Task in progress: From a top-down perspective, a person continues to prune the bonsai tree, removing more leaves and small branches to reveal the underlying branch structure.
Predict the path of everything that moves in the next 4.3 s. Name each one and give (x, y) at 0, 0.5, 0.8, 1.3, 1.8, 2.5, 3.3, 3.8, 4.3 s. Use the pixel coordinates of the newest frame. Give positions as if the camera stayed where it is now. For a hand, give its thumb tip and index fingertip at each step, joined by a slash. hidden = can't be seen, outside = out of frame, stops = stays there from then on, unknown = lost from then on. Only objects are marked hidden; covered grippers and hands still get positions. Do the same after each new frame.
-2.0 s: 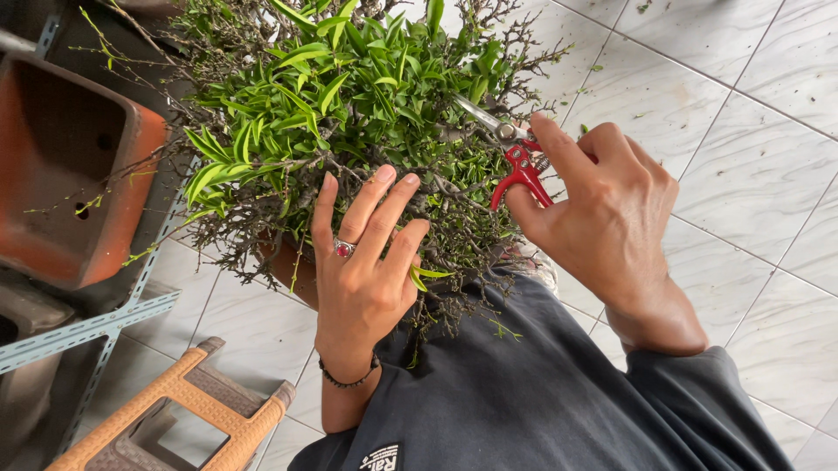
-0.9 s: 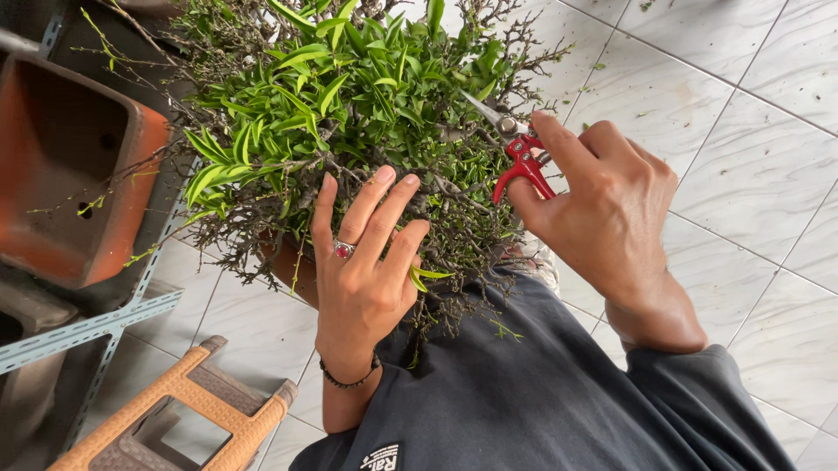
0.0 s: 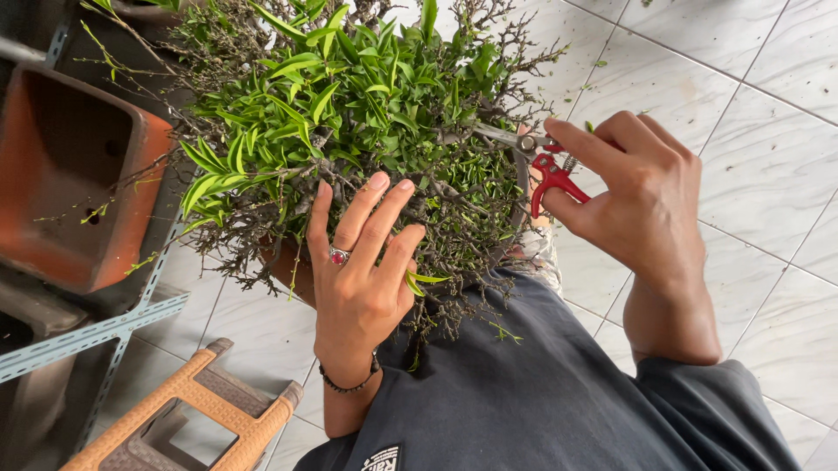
left hand: (389, 240)/(420, 241) (387, 238)/(416, 240) (385, 237)/(416, 240) (390, 237)/(417, 241) (394, 238)/(422, 238) (391, 238)/(424, 237) (395, 242)/(427, 239) (398, 240)/(428, 238) (408, 242)/(432, 236)
right hand: (570, 182)/(552, 134) (569, 179)/(547, 137) (565, 181)/(543, 138) (562, 178)/(539, 137) (558, 177)/(539, 134) (557, 185)/(538, 135) (553, 185)/(536, 129) (572, 187)/(550, 132) (553, 182)/(539, 137)

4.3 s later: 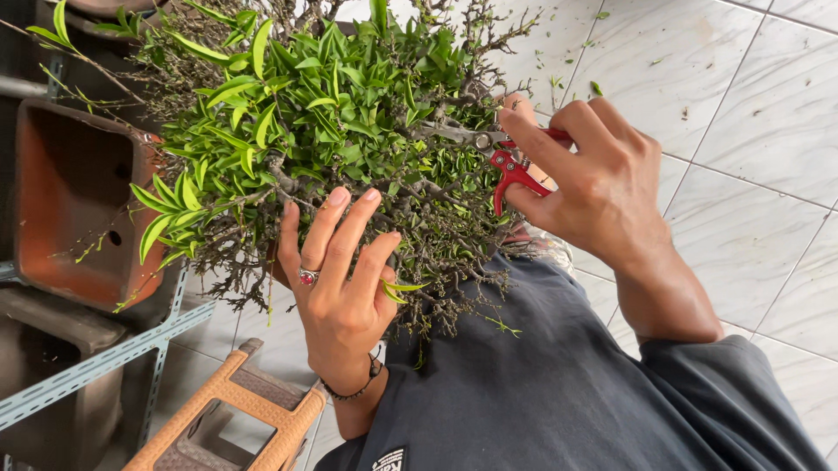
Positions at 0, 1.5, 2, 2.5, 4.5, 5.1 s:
red-handled pruning shears: (500, 149) (513, 127) (510, 127) (647, 62) (592, 190) (594, 163)
left hand: (370, 257)/(398, 246) (350, 261)/(390, 249) (351, 260)/(390, 248) (359, 262)/(389, 253) (223, 387)/(215, 379) (256, 359)/(235, 354)
right hand: (528, 169)/(504, 126) (551, 154)/(509, 105) (546, 151)/(507, 108) (623, 97)/(641, 39) (583, 204)/(589, 192) (575, 179)/(579, 176)

